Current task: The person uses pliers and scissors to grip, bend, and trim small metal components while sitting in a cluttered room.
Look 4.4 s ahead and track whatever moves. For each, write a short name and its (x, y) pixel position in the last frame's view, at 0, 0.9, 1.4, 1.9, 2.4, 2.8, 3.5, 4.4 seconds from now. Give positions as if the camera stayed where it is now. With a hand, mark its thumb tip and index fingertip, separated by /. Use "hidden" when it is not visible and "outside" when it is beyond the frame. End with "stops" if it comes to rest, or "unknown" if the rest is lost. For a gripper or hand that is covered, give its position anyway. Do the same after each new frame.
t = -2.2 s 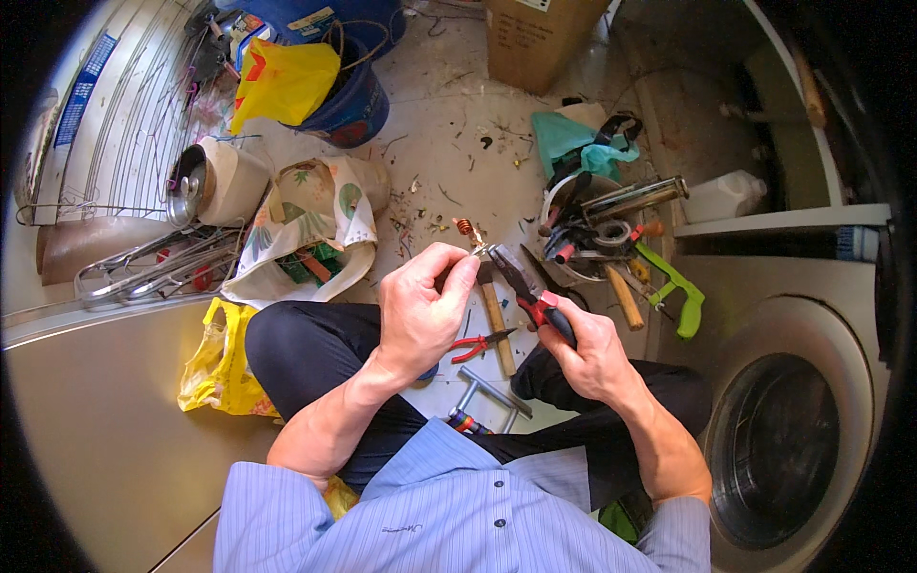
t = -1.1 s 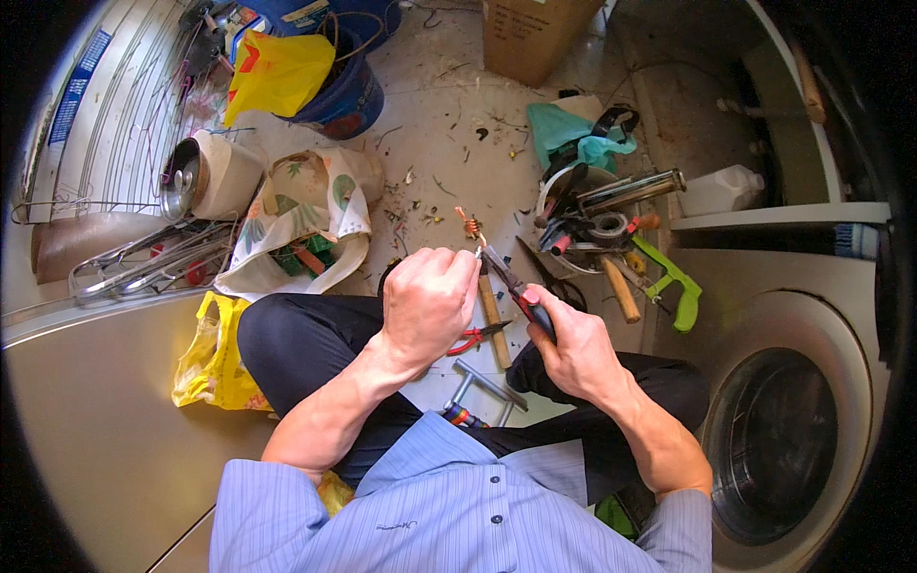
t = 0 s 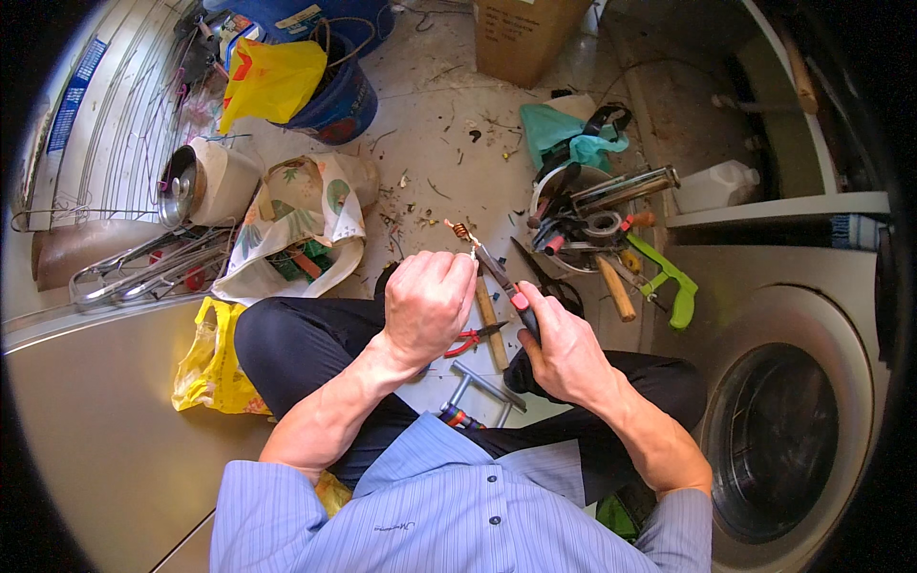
small metal component with copper coil: (467, 238) (461, 232) (475, 244) (457, 233) (464, 238) (465, 237) (386, 186) (416, 210)
large pliers with red and black handles: (514, 294) (509, 287) (524, 276) (514, 291) (510, 297) (514, 298) (528, 313) (509, 309)
left hand: (472, 269)/(464, 273) (466, 258)/(458, 260) (464, 250)/(472, 268) (443, 241)/(454, 246) (448, 245)/(456, 254) (451, 246)/(461, 256) (402, 200)/(422, 213) (414, 215)/(434, 217)
right hand: (528, 337)/(527, 285) (514, 330)/(511, 307) (521, 318)/(517, 295) (520, 334)/(514, 306) (516, 339)/(510, 316) (521, 340)/(519, 325) (532, 341)/(532, 322) (515, 345)/(520, 355)

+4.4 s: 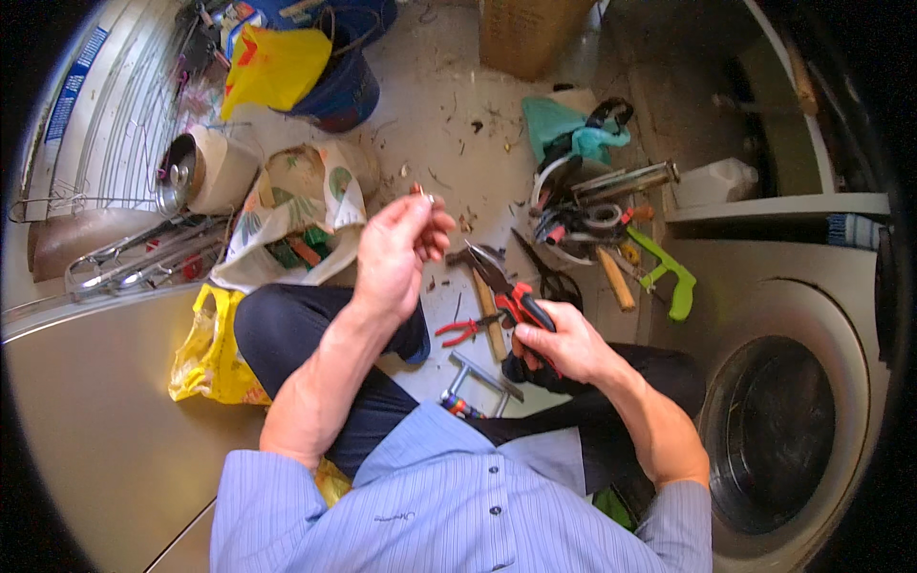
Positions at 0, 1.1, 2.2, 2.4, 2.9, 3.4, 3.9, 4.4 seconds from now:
small metal component with copper coil: (423, 196) (390, 176) (517, 266) (520, 268) (507, 258) (513, 266) (504, 271) (503, 273)
large pliers with red and black handles: (513, 298) (509, 314) hidden hidden (489, 307) stops
left hand: (421, 201)/(440, 204) (394, 182)/(420, 185) (508, 267)/(520, 273) (508, 270)/(521, 275) (498, 263)/(507, 264) (500, 270)/(511, 273) (492, 278)/(506, 279) (493, 274)/(501, 281)
right hand: (518, 333)/(523, 344) (509, 329)/(516, 334) (532, 263)/(533, 249) (535, 263)/(534, 250) (521, 261)/(524, 250) (522, 265)/(520, 262) (515, 260)/(505, 266) (507, 263)/(503, 274)

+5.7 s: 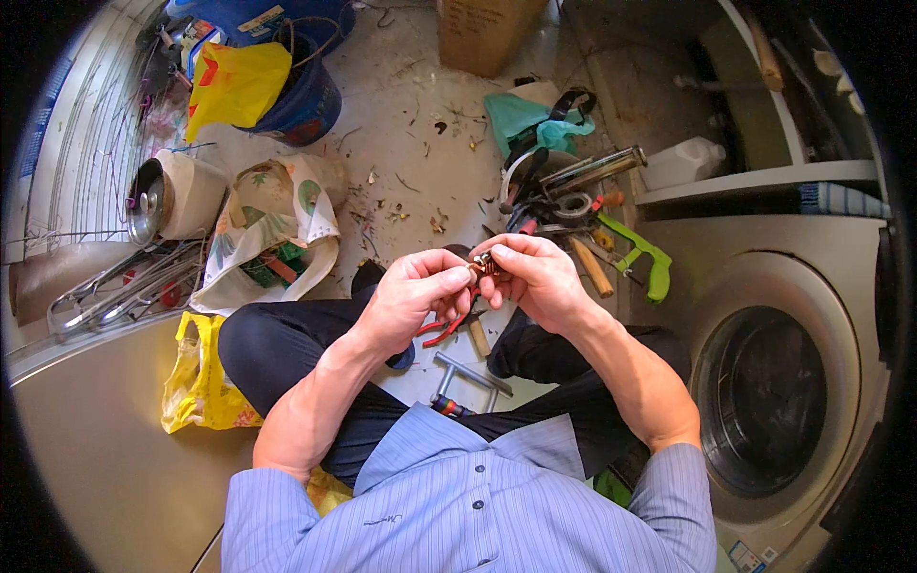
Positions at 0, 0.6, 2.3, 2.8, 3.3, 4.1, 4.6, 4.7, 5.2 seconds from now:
small metal component with copper coil: (481, 264) (480, 268) (503, 284) (502, 283) (515, 280) hidden hidden hidden hidden
left hand: (463, 270)/(470, 279) (469, 277)/(479, 287) (483, 290)/(499, 291) (489, 288)/(501, 290) (499, 281)/(508, 274) (532, 347)/(533, 328) (526, 361)/(521, 348) (526, 356)/(518, 346) (522, 361)/(513, 353)
right hand: (500, 244)/(476, 254) (494, 249)/(476, 255) (523, 241)/(504, 233) (515, 276)/(510, 270) (532, 282)/(527, 272) (584, 210)/(587, 204) (584, 209)/(587, 202) (586, 206)/(588, 203) (583, 213)/(588, 209)

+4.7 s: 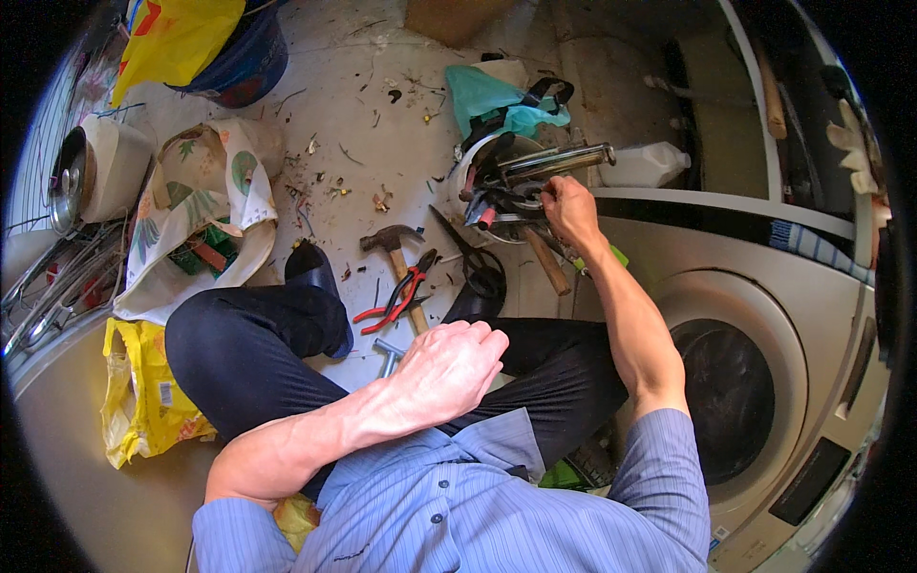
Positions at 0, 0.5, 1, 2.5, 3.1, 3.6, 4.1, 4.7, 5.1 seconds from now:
small metal component with copper coil: hidden hidden hidden (456, 313) (456, 308) (454, 304) (455, 307) (451, 310) (456, 334)
left hand: (495, 365)/(487, 354) (489, 368)/(479, 359) (487, 367)/(477, 359) (436, 306)/(444, 305) (430, 301)/(444, 310) (429, 299)/(442, 322) (431, 300)/(445, 317) (435, 304)/(443, 327) (447, 331)/(451, 338)
right hand: (546, 196)/(548, 193) (541, 203)/(547, 199) (544, 209)/(546, 202) (473, 322)/(464, 311) (475, 313)/(466, 310) (472, 310)/(460, 319) (476, 315)/(468, 317) (466, 309)/(454, 325) (470, 334)/(462, 339)

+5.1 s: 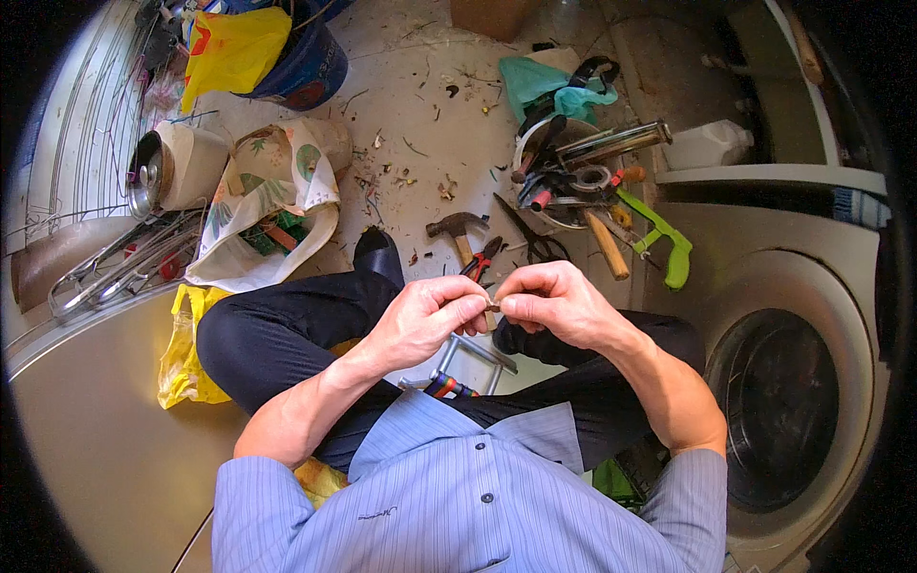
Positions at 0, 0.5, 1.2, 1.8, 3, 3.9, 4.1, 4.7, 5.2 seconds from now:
small metal component with copper coil: (491, 305) (491, 296) (506, 286) (506, 273) (502, 271) (504, 275) (503, 275) (502, 276) (499, 250)
left hand: (481, 302)/(488, 310) (480, 294)/(489, 295) (483, 275)/(501, 278) (483, 259)/(498, 277) (472, 262)/(497, 285) (482, 267)/(501, 272) (483, 269)/(502, 270) (490, 270)/(502, 267) (493, 249)/(499, 240)
right hand: (503, 305)/(498, 311) (506, 303)/(504, 296) (521, 286)/(510, 290) (523, 280)/(513, 281) (520, 273)/(511, 285) (519, 283)/(515, 274) (518, 284)/(515, 275) (519, 284)/(520, 276) (515, 263)/(516, 240)

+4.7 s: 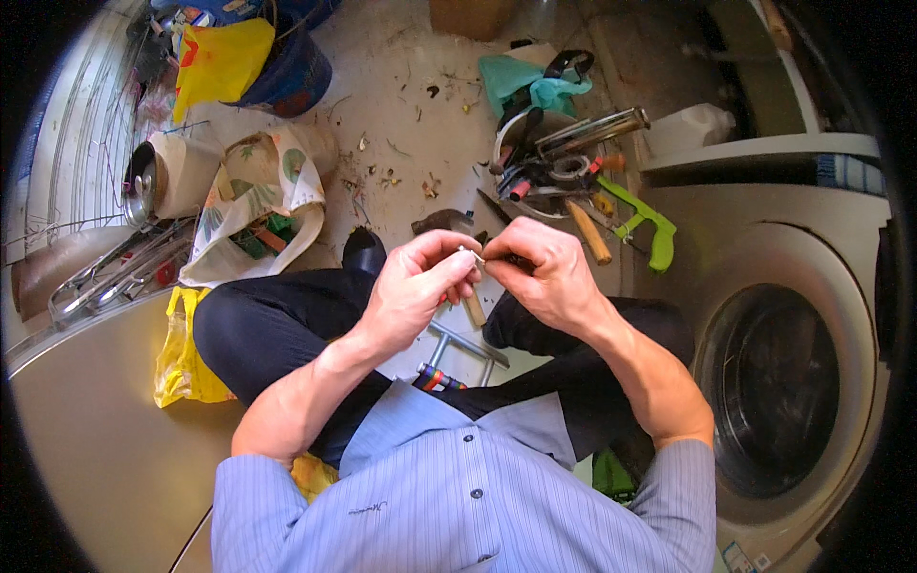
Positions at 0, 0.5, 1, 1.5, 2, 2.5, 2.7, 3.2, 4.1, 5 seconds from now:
small metal component with copper coil: (476, 258) (468, 230) (408, 130) (367, 107) (391, 147) (379, 143) (383, 161) (415, 193) (461, 249) (470, 250)
large black scissors: (500, 212) (500, 212) (500, 212) (500, 212) (500, 215) (437, 274) (403, 319) (382, 351) (434, 349) (474, 344)
left hand: (463, 252)/(477, 250) (460, 227)/(467, 220) (383, 138)/(395, 127) (333, 117)/(346, 108) (368, 153)/(378, 144) (354, 151)/(364, 140) (351, 162)/(358, 147) (376, 188)/(380, 168) (422, 235)/(416, 210) (429, 243)/(423, 220)
right hand: (493, 266)/(494, 257) (485, 242)/(484, 219) (473, 241)/(478, 241) (493, 265)/(499, 265) (526, 255)/(536, 233) (476, 295)/(488, 274) (474, 320)/(475, 280) (489, 318)/(492, 267) (511, 287)/(513, 242) (519, 289)/(511, 253)

